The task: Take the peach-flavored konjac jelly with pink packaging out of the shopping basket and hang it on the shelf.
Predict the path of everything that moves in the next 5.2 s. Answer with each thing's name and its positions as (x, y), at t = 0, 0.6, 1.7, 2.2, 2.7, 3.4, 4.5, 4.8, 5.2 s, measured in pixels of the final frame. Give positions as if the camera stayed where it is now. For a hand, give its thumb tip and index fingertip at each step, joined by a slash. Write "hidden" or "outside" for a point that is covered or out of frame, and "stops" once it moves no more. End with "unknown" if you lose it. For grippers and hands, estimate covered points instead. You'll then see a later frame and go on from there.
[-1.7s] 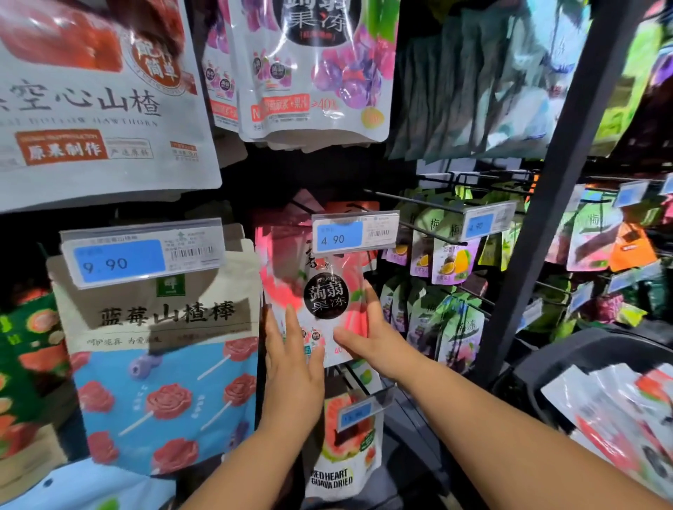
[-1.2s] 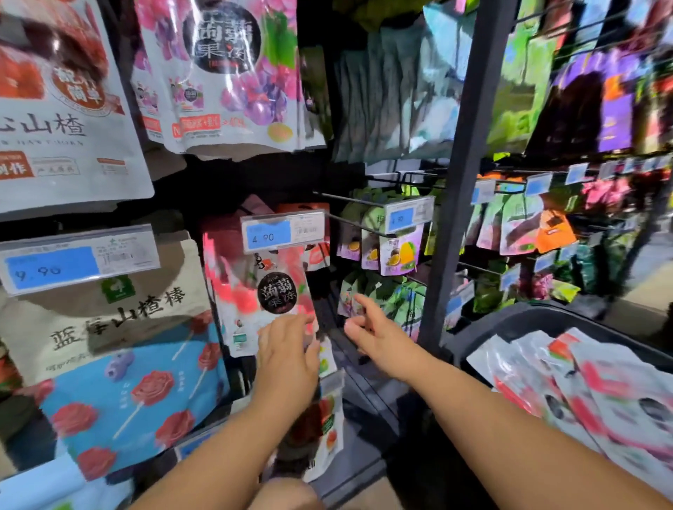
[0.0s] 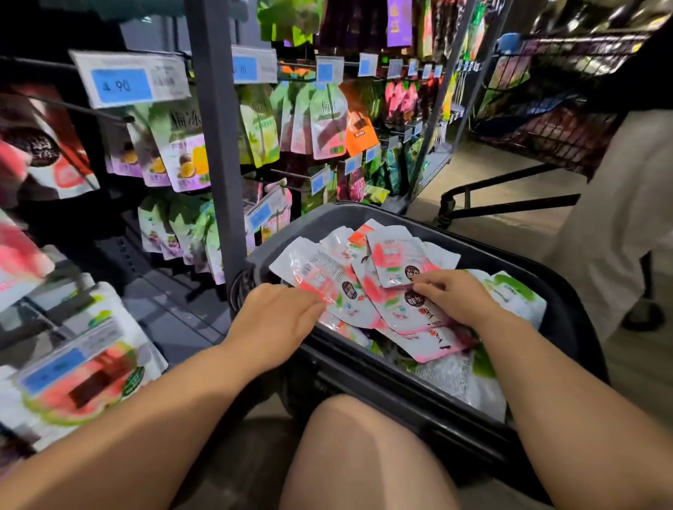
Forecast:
pink peach konjac jelly pouch: (404, 264) (397, 251) (292, 242) (302, 248) (297, 246) (291, 239) (132, 181) outside outside
pink peach konjac jelly pouch: (408, 307) (408, 307) (408, 307) (401, 296) (388, 281) (377, 271) (226, 159) (25, 221) outside
left hand: (322, 300)/(318, 314) (332, 308)/(327, 281) (317, 300)/(305, 267) (312, 299)/(307, 270) (311, 300)/(304, 267) (309, 291)/(291, 267) (193, 251)/(165, 240) (35, 321)/(8, 311) outside
right hand: (413, 285)/(410, 283) (420, 214)/(411, 213) (417, 318)/(411, 295) (428, 342)/(410, 314) (426, 258)/(427, 265) (398, 212)/(407, 212) (294, 258)/(316, 243) (171, 282)/(187, 244) (25, 308)/(54, 255)

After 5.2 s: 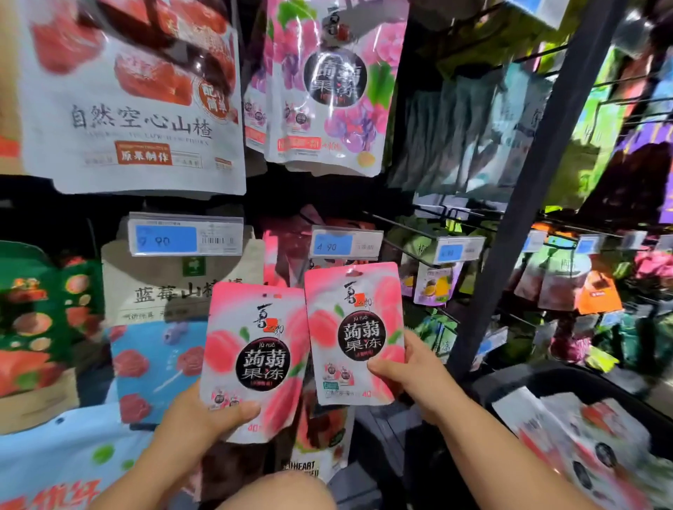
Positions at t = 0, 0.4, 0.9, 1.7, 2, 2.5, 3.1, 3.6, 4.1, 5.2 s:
pink peach konjac jelly pouch: (257, 361) (222, 358) (252, 342) (312, 333) (328, 324) (331, 329) (325, 320) (316, 319) (318, 324) (318, 324)
pink peach konjac jelly pouch: (355, 333) (331, 320) (326, 313) hidden hidden hidden hidden hidden hidden hidden
left hand: (264, 415)/(247, 397) (224, 410)/(216, 377) (261, 389)/(247, 368) (316, 378)/(308, 347) (331, 363)/(321, 341) (332, 374)/(323, 349) (332, 359)/(321, 342) (317, 358)/(291, 358) (372, 354)/(354, 341) (577, 503)/(553, 499)
right hand: (366, 369)/(372, 337) (342, 347)/(349, 330) (314, 329)/(331, 319) (328, 340)/(330, 331) (345, 323)/(342, 317) (345, 327)/(345, 319) (339, 315)/(339, 313) (334, 321)/(344, 330) (391, 334)/(395, 340) outside

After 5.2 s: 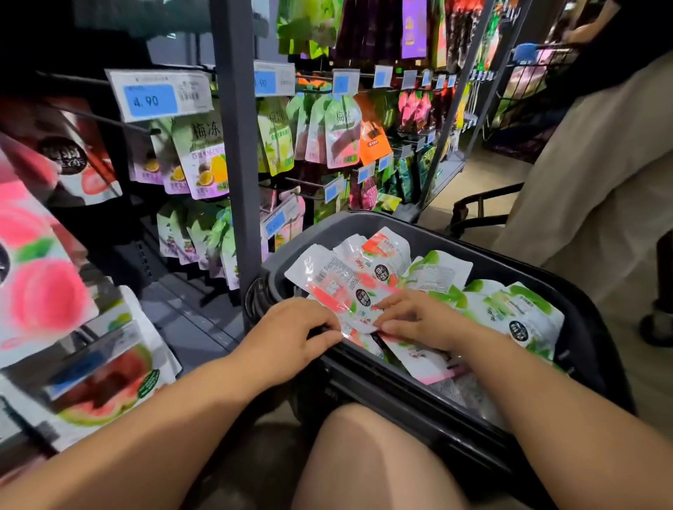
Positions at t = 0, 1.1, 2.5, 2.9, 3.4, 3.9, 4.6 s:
pink peach konjac jelly pouch: (342, 288) (352, 268) (280, 246) (278, 244) (285, 245) (286, 244) (291, 248)
pink peach konjac jelly pouch: (423, 358) (423, 358) (420, 337) (417, 324) (396, 295) (408, 278) (411, 279)
left hand: (346, 331)/(337, 334) (345, 323)/(322, 255) (294, 291)/(285, 267) (296, 295)/(286, 269) (300, 295)/(289, 268) (303, 297)/(291, 267) (306, 298)/(298, 264)
right hand: (380, 330)/(374, 327) (338, 185)/(330, 190) (420, 336)/(433, 304) (426, 316)/(424, 313) (436, 268)/(417, 288) (427, 264)/(435, 274) (389, 299)/(413, 282)

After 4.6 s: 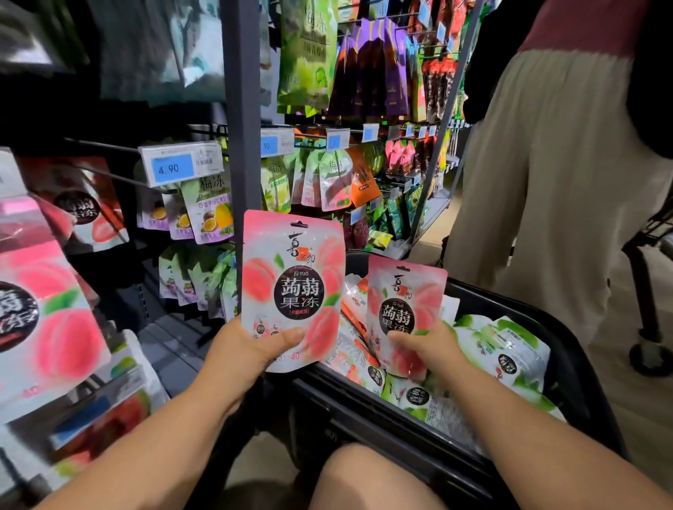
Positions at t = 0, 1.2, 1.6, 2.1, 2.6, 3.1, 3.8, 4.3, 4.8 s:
pink peach konjac jelly pouch: (293, 291) outside outside outside outside outside outside outside outside
pink peach konjac jelly pouch: (403, 315) (118, 309) (18, 322) outside outside outside hidden hidden hidden
left hand: (308, 338)/(299, 306) outside outside outside outside outside outside outside outside
right hand: (383, 335)/(405, 318) (151, 328)/(162, 305) (65, 332)/(62, 316) (28, 321)/(37, 313) outside/(57, 315) outside outside/(5, 279) (18, 304)/(60, 282) (9, 326)/(66, 258)

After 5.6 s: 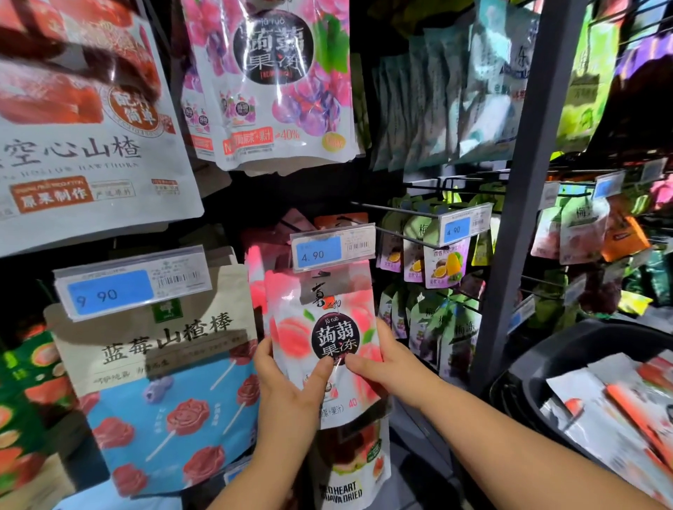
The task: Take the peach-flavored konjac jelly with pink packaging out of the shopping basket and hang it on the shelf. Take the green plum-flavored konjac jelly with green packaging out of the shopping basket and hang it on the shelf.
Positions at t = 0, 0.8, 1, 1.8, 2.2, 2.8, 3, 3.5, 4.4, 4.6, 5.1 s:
pink peach konjac jelly pouch: (328, 340) (315, 319) (321, 322) (326, 331) (438, 374) stops
left hand: (333, 363)/(278, 331) (315, 334)/(263, 311) (315, 341)/(265, 321) (308, 364)/(269, 329) (393, 356)/(384, 335) outside/(629, 481) outside/(627, 482) outside/(632, 497) outside/(627, 496) outside/(655, 485) outside/(629, 409)
right hand: (334, 360)/(352, 313) (324, 336)/(350, 296) (328, 339)/(352, 298) (341, 353)/(355, 335) (427, 347)/(428, 339) outside outside outside outside outside outside

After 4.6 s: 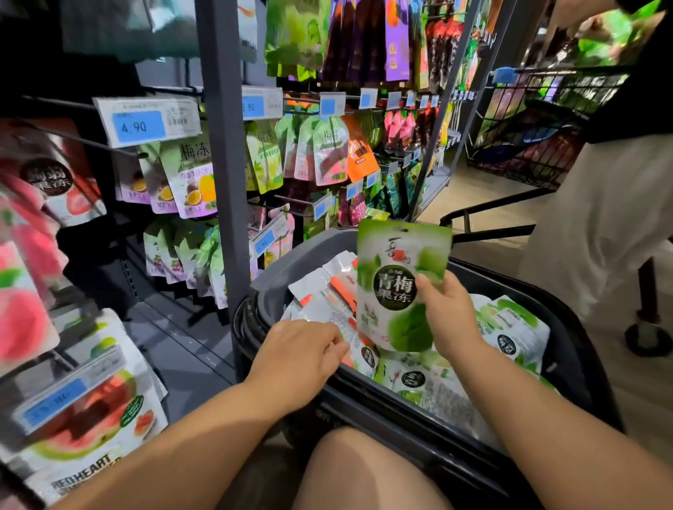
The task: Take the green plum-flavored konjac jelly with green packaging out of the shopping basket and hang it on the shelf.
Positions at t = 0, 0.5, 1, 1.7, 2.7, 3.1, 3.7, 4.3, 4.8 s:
green plum konjac jelly pouch: (400, 286) (358, 289) (344, 293) (341, 296) (324, 287) (325, 287) (326, 286) (315, 277) (291, 260)
green plum konjac jelly pouch: (511, 334) (511, 334) (511, 334) hidden (447, 307) (445, 309) (478, 274) (395, 321) (397, 280)
left hand: (350, 336)/(340, 340) (360, 334)/(324, 290) (345, 330)/(340, 322) (344, 331)/(341, 324) (334, 321)/(328, 315) (340, 323)/(336, 310) (341, 322)/(333, 310) (322, 309)/(314, 304) (301, 290)/(294, 282)
right hand: (417, 276)/(413, 271) (383, 273)/(374, 258) (438, 314)/(457, 312) (460, 297)/(463, 303) (429, 340)/(431, 301) (416, 335)/(424, 308) (502, 250)/(492, 251) (405, 295)/(405, 291) (398, 315)/(412, 280)

